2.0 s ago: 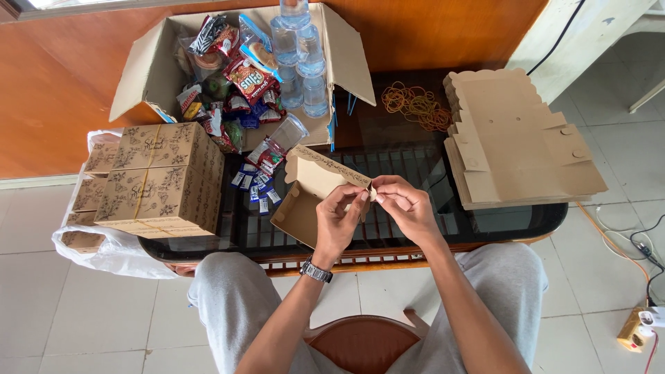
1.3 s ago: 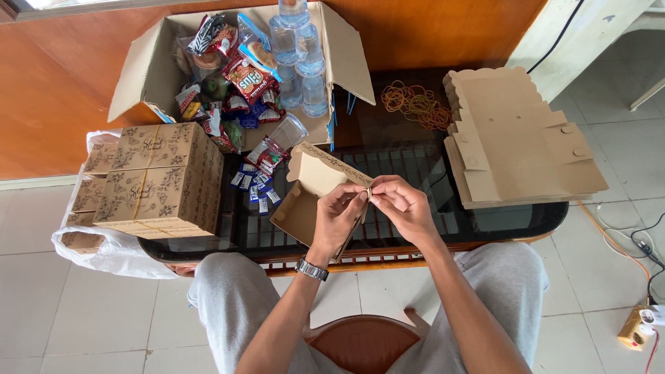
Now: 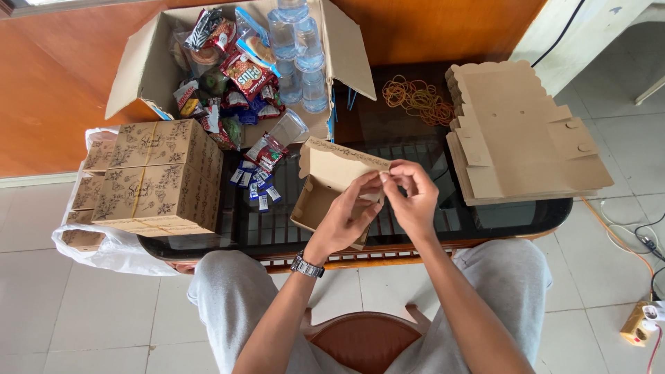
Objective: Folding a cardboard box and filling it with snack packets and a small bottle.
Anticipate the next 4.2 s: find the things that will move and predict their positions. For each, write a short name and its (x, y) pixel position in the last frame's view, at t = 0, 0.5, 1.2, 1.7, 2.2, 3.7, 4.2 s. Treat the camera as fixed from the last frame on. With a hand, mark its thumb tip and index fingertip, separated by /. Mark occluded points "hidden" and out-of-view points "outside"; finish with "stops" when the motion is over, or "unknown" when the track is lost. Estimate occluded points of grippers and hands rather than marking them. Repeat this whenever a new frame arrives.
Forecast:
small brown cardboard snack box: (337, 192) (377, 189) (385, 191) (376, 190) (375, 203) (375, 202) (378, 196)
left hand: (382, 205)/(380, 171) (358, 201)/(367, 191) (372, 205)/(370, 183) (366, 205)/(366, 184) (365, 204)/(367, 185) (350, 191)/(350, 192) (292, 186)/(281, 175)
right hand: (383, 176)/(392, 175) (422, 156)/(425, 154) (429, 145)/(432, 143) (396, 170)/(393, 165) (379, 192)/(374, 189) (401, 189)/(401, 186) (403, 189)/(407, 180)

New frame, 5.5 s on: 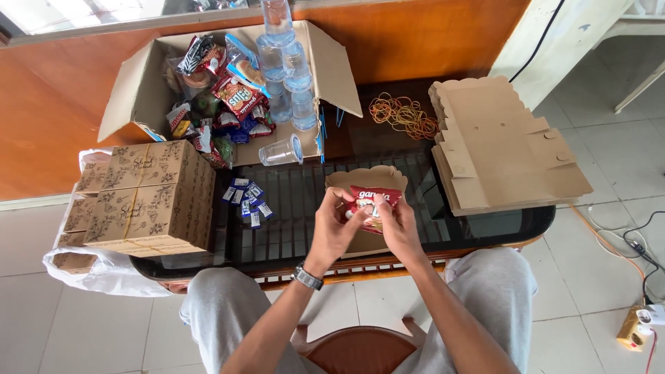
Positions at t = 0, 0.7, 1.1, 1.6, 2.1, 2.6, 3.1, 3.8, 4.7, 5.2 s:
red Pilus snack packet: (372, 208) (361, 215) (357, 216) (353, 211) (354, 230) (350, 228) (353, 231) (353, 226) (365, 238) (365, 238)
white, red and yellow snack packet: (180, 119) (180, 119) (180, 119) (180, 119) (180, 119) (180, 119) (180, 119) (180, 113) (368, 182) (369, 205)
clear plastic water cup: (282, 152) (271, 201) stops
left hand: (368, 211)/(351, 202) (354, 201)/(359, 193) (343, 195)/(351, 189) (336, 191)/(335, 181) (345, 236)/(341, 209) (347, 230)/(339, 206) (232, 157)/(229, 144) (183, 132)/(188, 141) (361, 214)/(370, 211) (350, 206)/(346, 195)
right hand: (375, 198)/(367, 194) (361, 202)/(362, 199) (355, 205)/(362, 205) (366, 212)/(367, 199) (370, 235)/(359, 223) (361, 235)/(357, 232) (358, 224)/(355, 220) (357, 217)/(359, 214) (370, 184)/(364, 190) (364, 208)/(364, 205)

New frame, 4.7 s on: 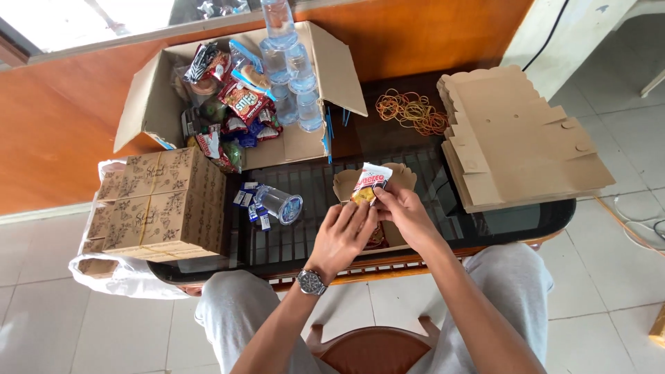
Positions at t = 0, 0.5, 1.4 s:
white, red and yellow snack packet: (369, 184) (373, 207) (356, 227)
left hand: (366, 216)/(375, 212) (354, 208)/(349, 197) (352, 221)/(343, 222)
right hand: (374, 185)/(368, 191) (369, 210)/(369, 206) (364, 232)/(374, 226)

